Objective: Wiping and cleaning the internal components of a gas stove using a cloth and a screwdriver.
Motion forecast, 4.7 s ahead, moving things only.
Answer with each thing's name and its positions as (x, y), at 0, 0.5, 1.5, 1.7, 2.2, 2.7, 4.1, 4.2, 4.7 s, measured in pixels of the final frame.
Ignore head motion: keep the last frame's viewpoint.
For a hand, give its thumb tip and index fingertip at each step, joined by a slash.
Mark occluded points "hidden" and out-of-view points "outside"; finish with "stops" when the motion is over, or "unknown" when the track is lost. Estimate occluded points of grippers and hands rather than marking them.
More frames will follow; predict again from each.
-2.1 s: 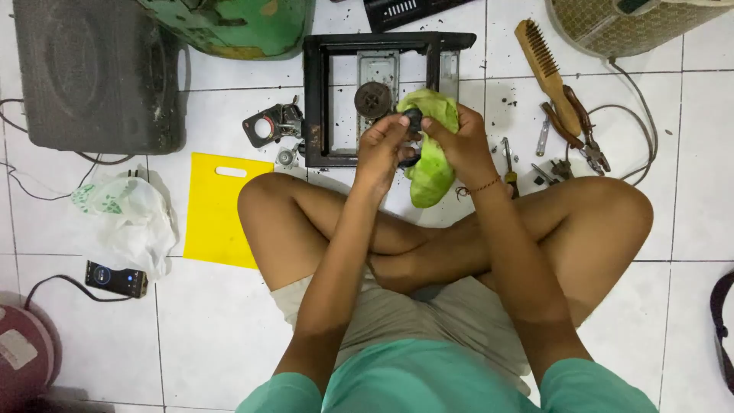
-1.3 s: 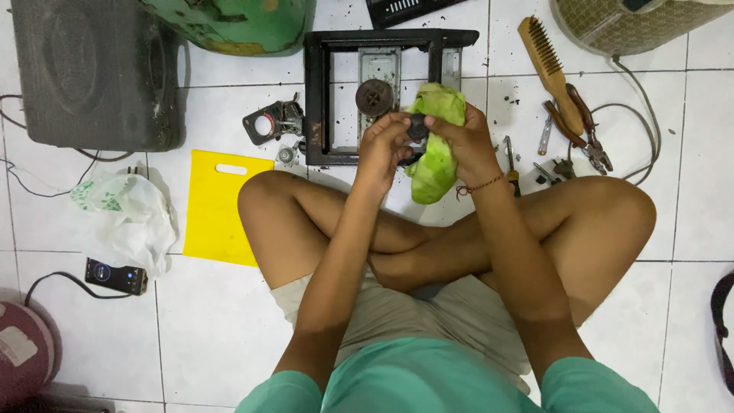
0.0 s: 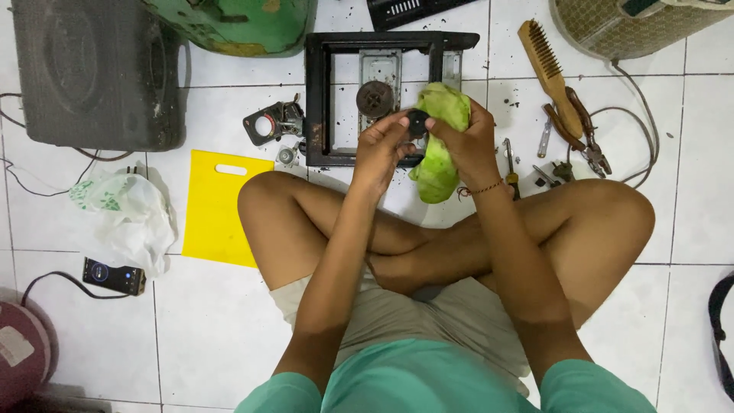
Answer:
green cloth: (438, 147) (433, 109) (432, 137) (438, 139) (445, 143) (434, 145) (434, 153) stops
black round rubber diaphragm: (417, 122) (412, 120) (415, 125) (410, 121) hidden hidden (286, 146) stops
left hand: (405, 120)/(411, 114) (402, 123)/(406, 121) (405, 126)/(407, 120) (403, 123)/(400, 116) (267, 139)/(262, 136) (289, 139)/(273, 133) (416, 135)/(407, 141) (418, 137)/(416, 136) (416, 137)/(417, 134)
right hand: (426, 120)/(437, 109) (428, 122)/(425, 116) (429, 119)/(430, 105) (447, 109)/(444, 99) (446, 107)/(446, 98) (428, 122)/(427, 113) (499, 141)/(528, 132) (511, 151)/(534, 138) (531, 134)/(548, 122)

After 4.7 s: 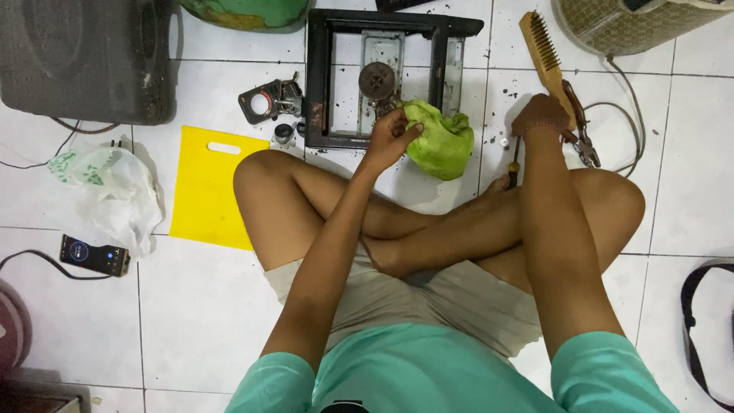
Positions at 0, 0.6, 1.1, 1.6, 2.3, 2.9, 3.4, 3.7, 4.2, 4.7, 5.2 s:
green cloth: (440, 141) (441, 136) (435, 128) (442, 128) (453, 104) (456, 117) (455, 115) (457, 115) (459, 124) stops
small shiny metal disc: hidden hidden hidden (428, 107) (416, 98) (409, 100) (414, 102) (409, 103) (401, 105) stops
left hand: (421, 123)/(422, 121) (424, 120)/(417, 127) (421, 115)/(418, 102) (415, 108)/(413, 105) (406, 99)/(417, 97) (407, 102)/(407, 99) (409, 107)/(412, 104) (409, 113)/(413, 113) (396, 110)/(401, 109) stops
right hand: (526, 128)/(543, 117) (515, 130)/(522, 129) (442, 105)/(437, 100) (432, 107)/(432, 103) (425, 98)/(419, 95) (419, 110)/(419, 103) (425, 100)/(426, 97) (417, 104)/(421, 97) (525, 114)/(533, 118) (505, 146)/(519, 139) (511, 138)/(527, 132)

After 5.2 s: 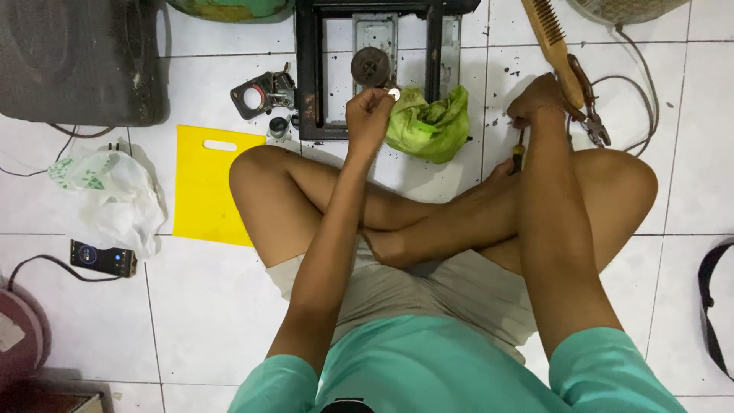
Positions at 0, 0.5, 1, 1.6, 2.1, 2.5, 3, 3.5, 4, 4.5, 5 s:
small shiny metal disc: (393, 94) (397, 97) (397, 109) (406, 110) (402, 101) (400, 106) (397, 113) (410, 104) (400, 91) (394, 105) (390, 100)
left hand: (389, 99)/(393, 98) (394, 100)/(398, 101) (394, 117)/(393, 112) (402, 115)/(403, 109) (400, 107)/(405, 108) (401, 113)/(399, 113) (400, 122)/(393, 120) (292, 114)/(287, 113) (355, 119)/(351, 114) (393, 113)/(391, 112) (388, 106)/(387, 106)
right hand: (512, 122)/(529, 114) (512, 112)/(522, 106) (481, 86)/(482, 77) (415, 109)/(415, 103) (423, 98)/(419, 88) (410, 101)/(412, 90) (405, 113)/(414, 102) (414, 100)/(413, 99) (405, 110)/(403, 91) (401, 116)/(401, 101) (409, 107)/(399, 109)

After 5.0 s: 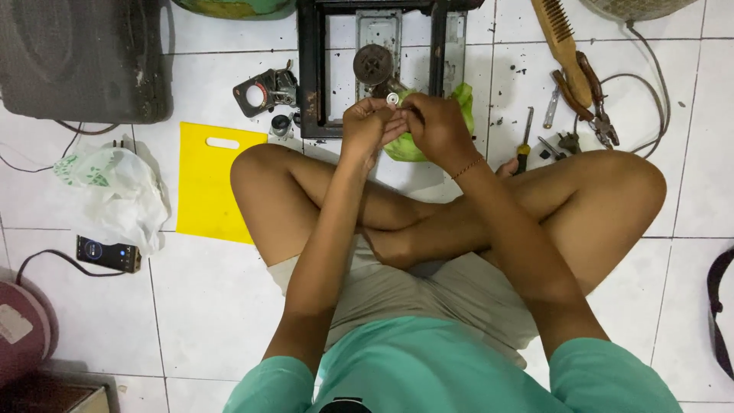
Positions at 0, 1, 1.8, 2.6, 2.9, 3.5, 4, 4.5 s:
green cloth: (415, 138) (415, 138) (415, 138) (415, 138) (415, 138) (415, 138) (415, 138) (427, 128)
small shiny metal disc: (392, 100) (400, 98) (408, 102) hidden hidden hidden (496, 149) (496, 149)
left hand: (391, 105)/(390, 106) (397, 104)/(397, 106) (404, 115)/(405, 113) (411, 118)/(412, 107) (396, 110)/(397, 101) (382, 119)/(385, 114) (376, 120)/(379, 114) (402, 153)/(408, 119)
right hand: (410, 107)/(401, 109) (416, 99)/(409, 99) (426, 101)/(424, 90) (510, 124)/(514, 129) (499, 140)/(517, 126) (500, 141)/(511, 140) (508, 136)/(520, 133) (531, 122)/(546, 112)

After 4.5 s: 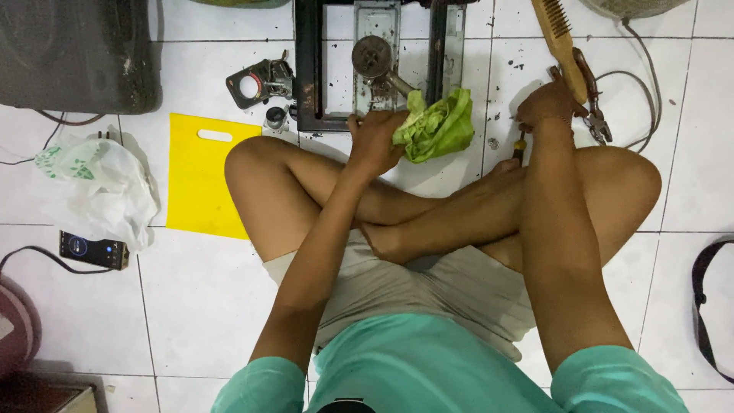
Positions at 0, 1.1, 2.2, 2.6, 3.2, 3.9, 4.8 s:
green cloth: (436, 124) (440, 135) (404, 180) stops
square metal regulator body: (280, 77) (280, 77) (280, 77) (279, 78) (315, 84) (379, 105) (394, 102)
left hand: (401, 150)/(407, 114) (403, 146)/(413, 126) (373, 137)/(376, 138) (284, 110)/(281, 80) (290, 76)/(310, 66) (362, 104)/(371, 107) (389, 125)/(377, 95)
right hand: (527, 120)/(542, 110) (503, 119)/(517, 118) (511, 97)/(512, 101) (475, 86)/(473, 75) (417, 97)/(416, 78) (407, 108)/(405, 99) (414, 105)/(411, 92)

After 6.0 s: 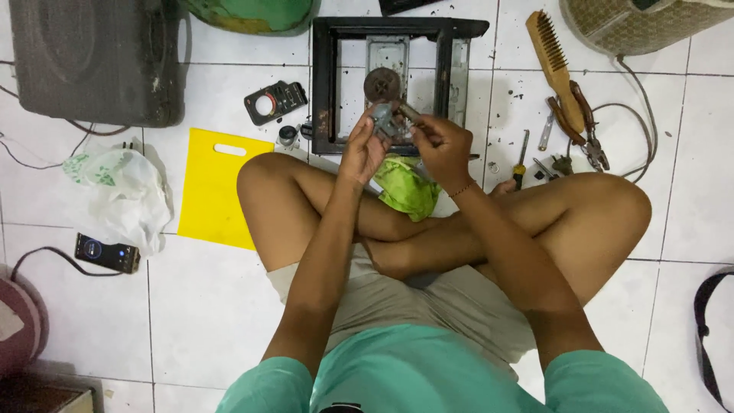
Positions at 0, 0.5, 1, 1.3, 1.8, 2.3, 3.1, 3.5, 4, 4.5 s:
square metal regulator body: (384, 117) (395, 115) (397, 111) stops
left hand: (370, 117)/(381, 100) (384, 116)/(389, 96) stops

